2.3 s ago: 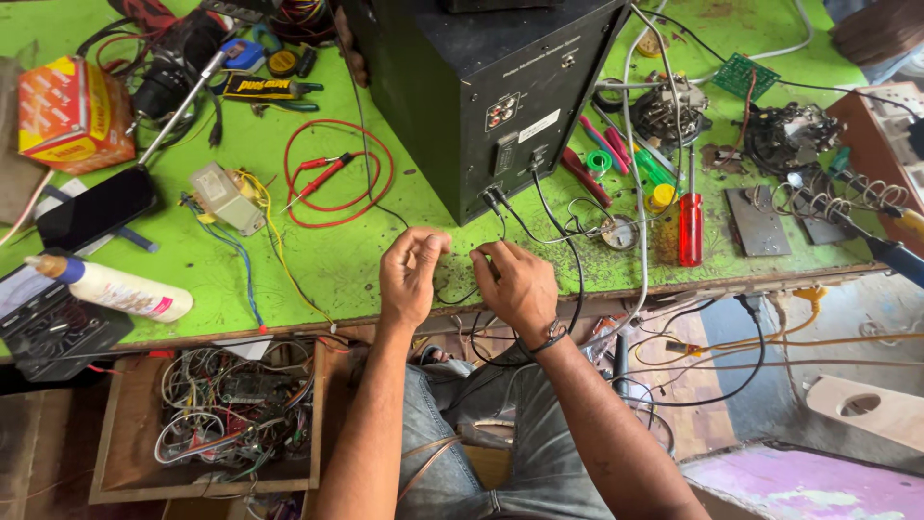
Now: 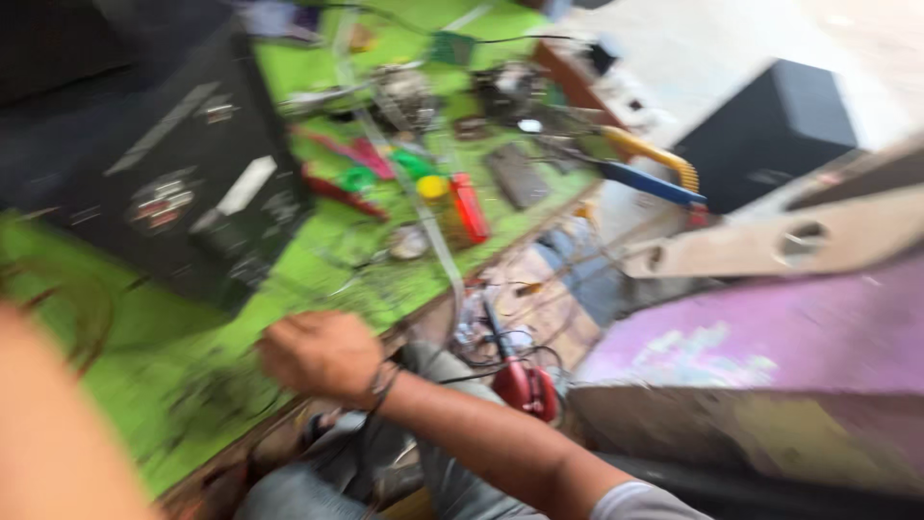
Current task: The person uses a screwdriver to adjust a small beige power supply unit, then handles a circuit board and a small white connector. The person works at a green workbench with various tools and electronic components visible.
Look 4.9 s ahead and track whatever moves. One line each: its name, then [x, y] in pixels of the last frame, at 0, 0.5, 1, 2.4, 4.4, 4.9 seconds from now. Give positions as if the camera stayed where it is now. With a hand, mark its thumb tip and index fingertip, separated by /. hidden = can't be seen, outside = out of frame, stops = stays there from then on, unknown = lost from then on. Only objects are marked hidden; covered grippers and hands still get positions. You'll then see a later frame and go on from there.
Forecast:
right hand: [264, 355]/[280, 348] [259, 357]/[286, 351] [265, 349]/[286, 344] [273, 340]/[287, 333] stops

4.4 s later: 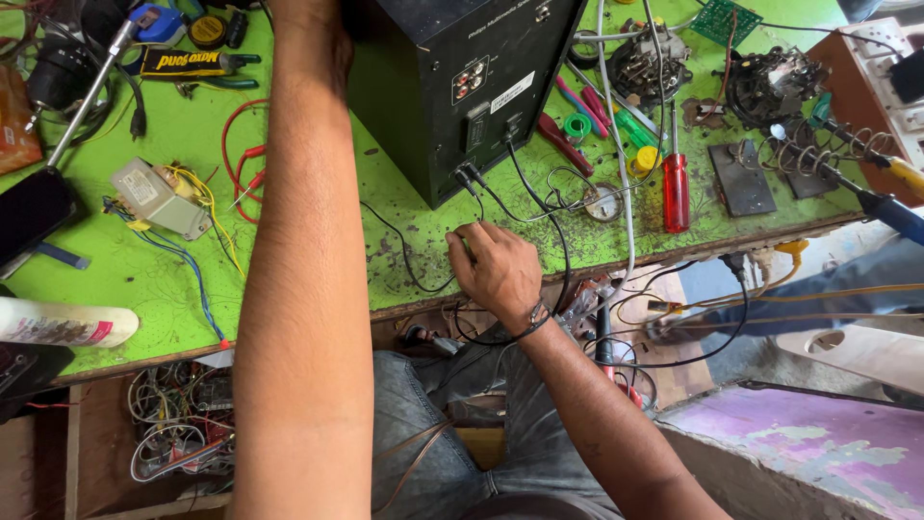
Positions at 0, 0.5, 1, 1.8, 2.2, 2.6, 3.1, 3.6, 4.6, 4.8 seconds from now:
brown and green circuit board with metal heatsink and wires: hidden hidden hidden hidden hidden hidden hidden [285, 458] [460, 444] [455, 434]
right hand: [451, 238]/[460, 237] [451, 237]/[461, 236] [473, 239]/[479, 244] [534, 261]/[540, 246] [509, 312]/[520, 301] [508, 315]/[510, 300] [505, 320]/[505, 306] [480, 334]/[476, 325] [480, 479]/[464, 407] [471, 463]/[459, 394]

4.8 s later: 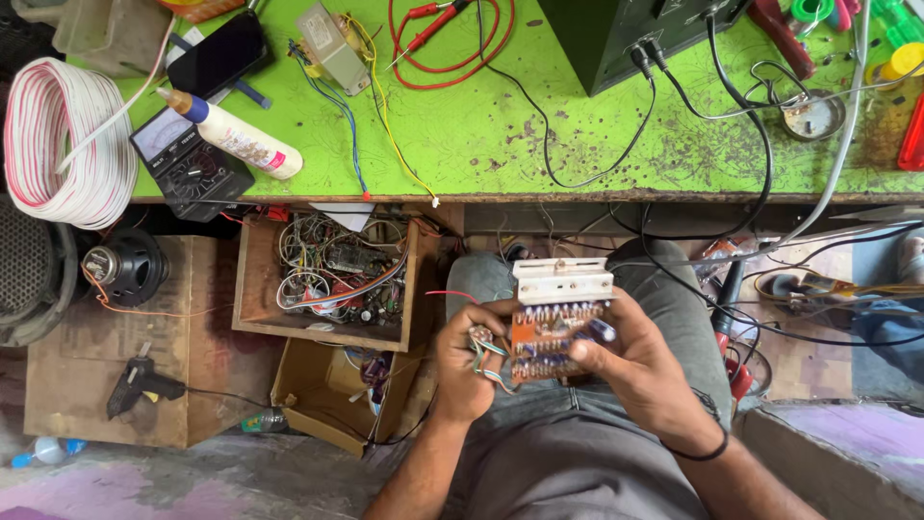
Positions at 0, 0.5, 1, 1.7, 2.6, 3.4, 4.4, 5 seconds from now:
brown and green circuit board with metal heatsink and wires: [560, 319] [549, 292] [586, 285] [571, 292] [575, 319] [525, 282] [543, 306] [543, 304]
left hand: [509, 336]/[499, 328] [540, 370]/[533, 370] [512, 384]/[516, 346] [548, 353]/[522, 274] [544, 372]/[530, 300] [512, 345]/[479, 286] [520, 369]/[495, 302] [521, 367]/[493, 299]
right hand: [574, 346]/[572, 285] [583, 313]/[569, 290] [614, 303]/[605, 264] [604, 314]/[591, 279] [624, 314]/[620, 314] [553, 415]/[562, 365] [545, 374]/[568, 327] [545, 371]/[569, 335]

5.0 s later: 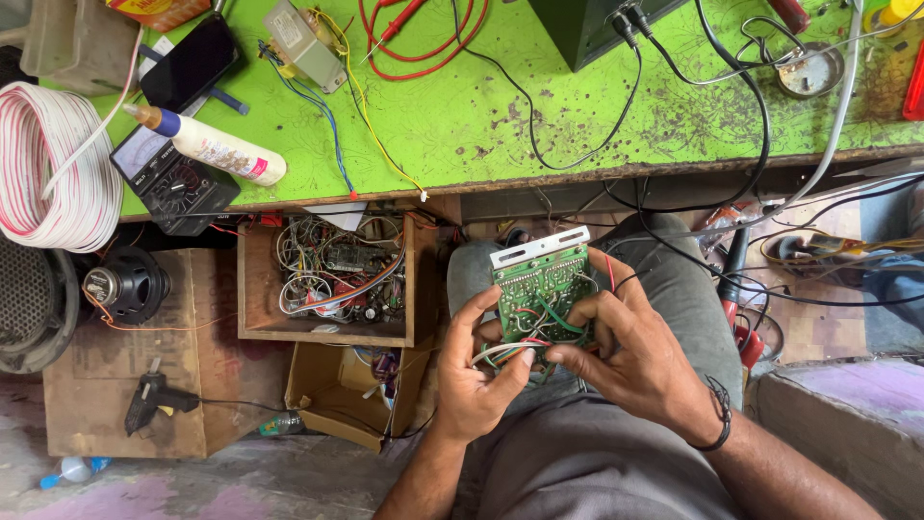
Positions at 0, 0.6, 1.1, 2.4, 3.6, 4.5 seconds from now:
brown and green circuit board with metal heatsink and wires: [544, 290] [547, 292] [549, 292] [519, 274] [512, 307] [554, 325]
left hand: [527, 356]/[494, 289] [531, 353]/[500, 289] [532, 354]/[500, 290] [501, 329]/[467, 263] [433, 311]/[514, 279] [481, 299]/[550, 285]
right hand: [552, 358]/[573, 319] [557, 360]/[582, 323] [557, 361]/[581, 322] [584, 316]/[570, 297] [526, 390]/[509, 373] [566, 349]/[561, 317]

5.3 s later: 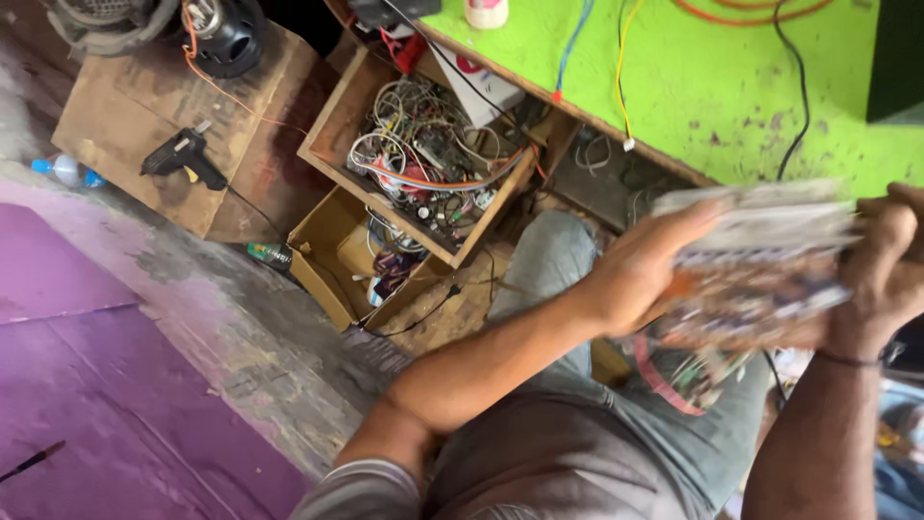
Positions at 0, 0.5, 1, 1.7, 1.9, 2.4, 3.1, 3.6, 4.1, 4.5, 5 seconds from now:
brown and green circuit board with metal heatsink and wires: [754, 267] [879, 152] [851, 125] [833, 171] [824, 150] [837, 130] [857, 127] outside stops
small orange and white box: hidden hidden hidden hidden hidden [492, 167] [583, 260] [555, 267] [845, 128] [818, 119] [819, 128]
left hand: [700, 213]/[748, 224] [841, 100]/[854, 100] [464, 210]/[464, 208] [499, 161]/[498, 147] [495, 158]/[497, 141] [498, 170]/[489, 164] [593, 277]/[580, 247] [585, 284]/[591, 262] [840, 162]/[866, 118] [802, 135]/[838, 100] [795, 129]/[832, 102]
right hand: [903, 223]/[886, 199] [833, 207]/[877, 173] [820, 166]/[857, 143] [824, 222]/[819, 224] [816, 201]/[824, 182] [805, 173]/[842, 158] [781, 165]/[848, 142] [756, 8]/outside [867, 148]/[869, 132] [851, 147]/[873, 108] [825, 161]/[871, 116]

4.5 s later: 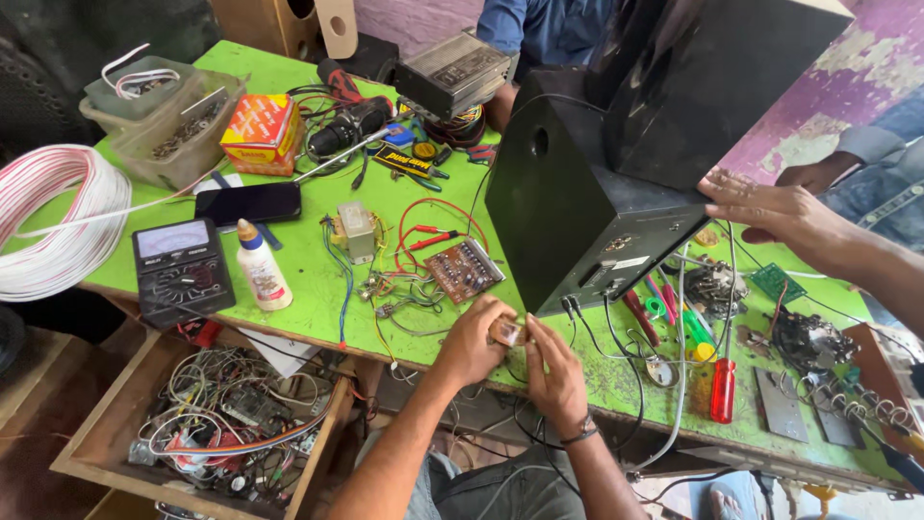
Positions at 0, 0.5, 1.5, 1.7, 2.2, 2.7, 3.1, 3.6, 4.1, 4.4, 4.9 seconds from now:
small orange and white box: [507, 331] [510, 336] [515, 328] [518, 331] [519, 327] [524, 335] [519, 335] [519, 342] [522, 336] [524, 341] [517, 346]
left hand: [505, 341]/[510, 319] [500, 339]/[508, 321] [501, 341]/[515, 313] [501, 341]/[513, 317] [506, 345]/[523, 298] [524, 357]/[527, 308] [527, 340]/[515, 313] [516, 346]/[520, 321] [524, 337]/[520, 314] [516, 331]/[519, 325] [522, 352]/[517, 327]
right hand: [529, 342]/[527, 320] [523, 353]/[528, 325] [530, 353]/[526, 313] [538, 348]/[530, 314] [526, 347]/[533, 316] [541, 347]/[549, 323] [520, 358]/[535, 329] [537, 349]/[534, 333] [540, 345]/[537, 332] [541, 344]/[541, 332] [550, 338]/[547, 340]

